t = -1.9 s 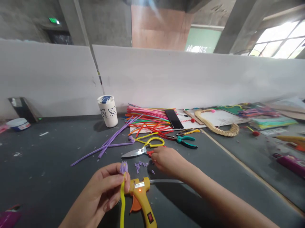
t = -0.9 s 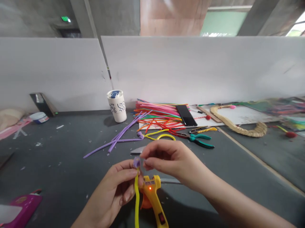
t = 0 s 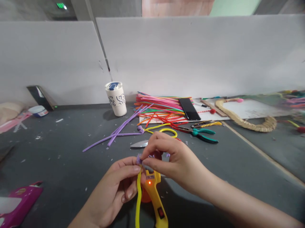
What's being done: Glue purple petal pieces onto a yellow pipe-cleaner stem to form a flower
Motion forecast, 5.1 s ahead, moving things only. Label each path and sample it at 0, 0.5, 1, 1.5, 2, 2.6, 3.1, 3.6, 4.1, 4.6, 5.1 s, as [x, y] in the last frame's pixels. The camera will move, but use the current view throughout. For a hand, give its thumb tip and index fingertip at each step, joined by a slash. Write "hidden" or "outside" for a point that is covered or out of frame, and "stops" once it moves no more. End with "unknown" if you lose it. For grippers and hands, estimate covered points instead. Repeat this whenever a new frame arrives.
purple flower on yellow pipe-cleaner stem: [139, 162] [139, 163] [138, 167] [138, 171] [138, 177] [143, 182] stops
left hand: [145, 167]/[146, 169] [145, 166]/[146, 167] [144, 171]/[142, 172] [142, 170]/[142, 173] [140, 177]/[141, 183] [147, 184]/[147, 180] [144, 184]/[147, 179] [143, 180]/[145, 180] [145, 181]/[147, 183] [143, 180]/[144, 180] [145, 181]/[144, 181]
right hand: [145, 159]/[140, 163] [145, 157]/[143, 162] [140, 167]/[147, 169] [137, 180]/[146, 170] [145, 186]/[147, 173] [139, 195]/[140, 176] [137, 197]/[140, 175] [133, 196]/[139, 174] [133, 204]/[140, 173] [139, 195]/[138, 175] [136, 199]/[139, 175]

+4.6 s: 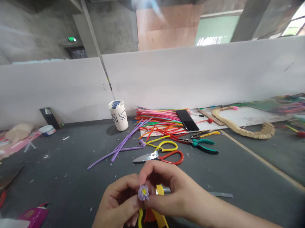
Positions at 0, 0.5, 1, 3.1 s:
yellow hot glue gun: [159, 217] [159, 217] [159, 217] [189, 205]
purple flower on yellow pipe-cleaner stem: [143, 194] [143, 194] [143, 186] [133, 174]
left hand: [144, 193]/[145, 195] [146, 194]/[146, 195] [141, 190]/[147, 188] [138, 177]/[138, 183]
right hand: [142, 209]/[140, 189] [139, 211]/[141, 190] [136, 197]/[142, 185] [174, 210]/[181, 223]

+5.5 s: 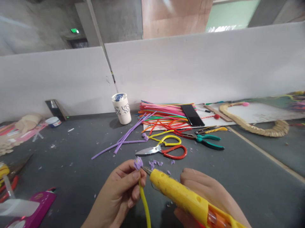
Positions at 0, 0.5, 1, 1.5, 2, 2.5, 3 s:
yellow hot glue gun: hidden [166, 175] [155, 199] [160, 198] stops
purple flower on yellow pipe-cleaner stem: [139, 167] [122, 155] [127, 162] [138, 166] [145, 168] [149, 169] [148, 171]
left hand: [145, 170]/[145, 169] [127, 160]/[125, 163] [132, 167]/[129, 171] [143, 169]/[141, 172] [150, 173]/[149, 172] [154, 174]/[154, 175] [154, 176]/[155, 176]

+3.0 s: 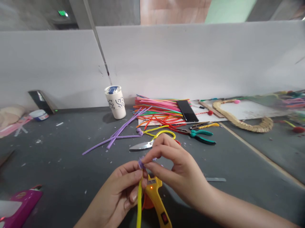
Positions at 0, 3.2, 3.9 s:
purple flower on yellow pipe-cleaner stem: [141, 166] [140, 173] [141, 174]
left hand: [147, 171]/[148, 171] [146, 176]/[140, 185] [150, 175]/[142, 180]
right hand: [146, 162]/[142, 166] [152, 171]/[148, 179] [164, 155]/[165, 168]

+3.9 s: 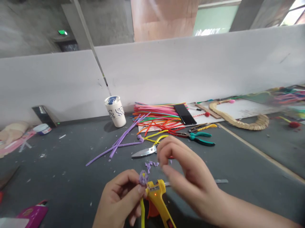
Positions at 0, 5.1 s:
purple flower on yellow pipe-cleaner stem: [143, 181] [135, 187]
right hand: [163, 161]/[164, 173] [147, 193]/[146, 203]

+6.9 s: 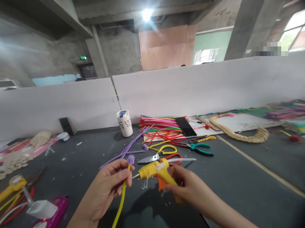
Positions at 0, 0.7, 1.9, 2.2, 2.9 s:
yellow hot glue gun: [160, 171] [183, 151] [179, 162] [180, 161] [184, 158]
purple flower on yellow pipe-cleaner stem: [131, 162] [139, 164] [149, 171] [153, 171] [153, 170]
left hand: [134, 167]/[134, 170] [141, 170]/[139, 178] [154, 179]/[152, 186] [155, 176]/[157, 184] [156, 174]/[159, 186]
right hand: [168, 186]/[170, 183] [172, 157]/[173, 160] [161, 188]/[158, 174] [162, 186]/[159, 178] [165, 171]/[164, 168]

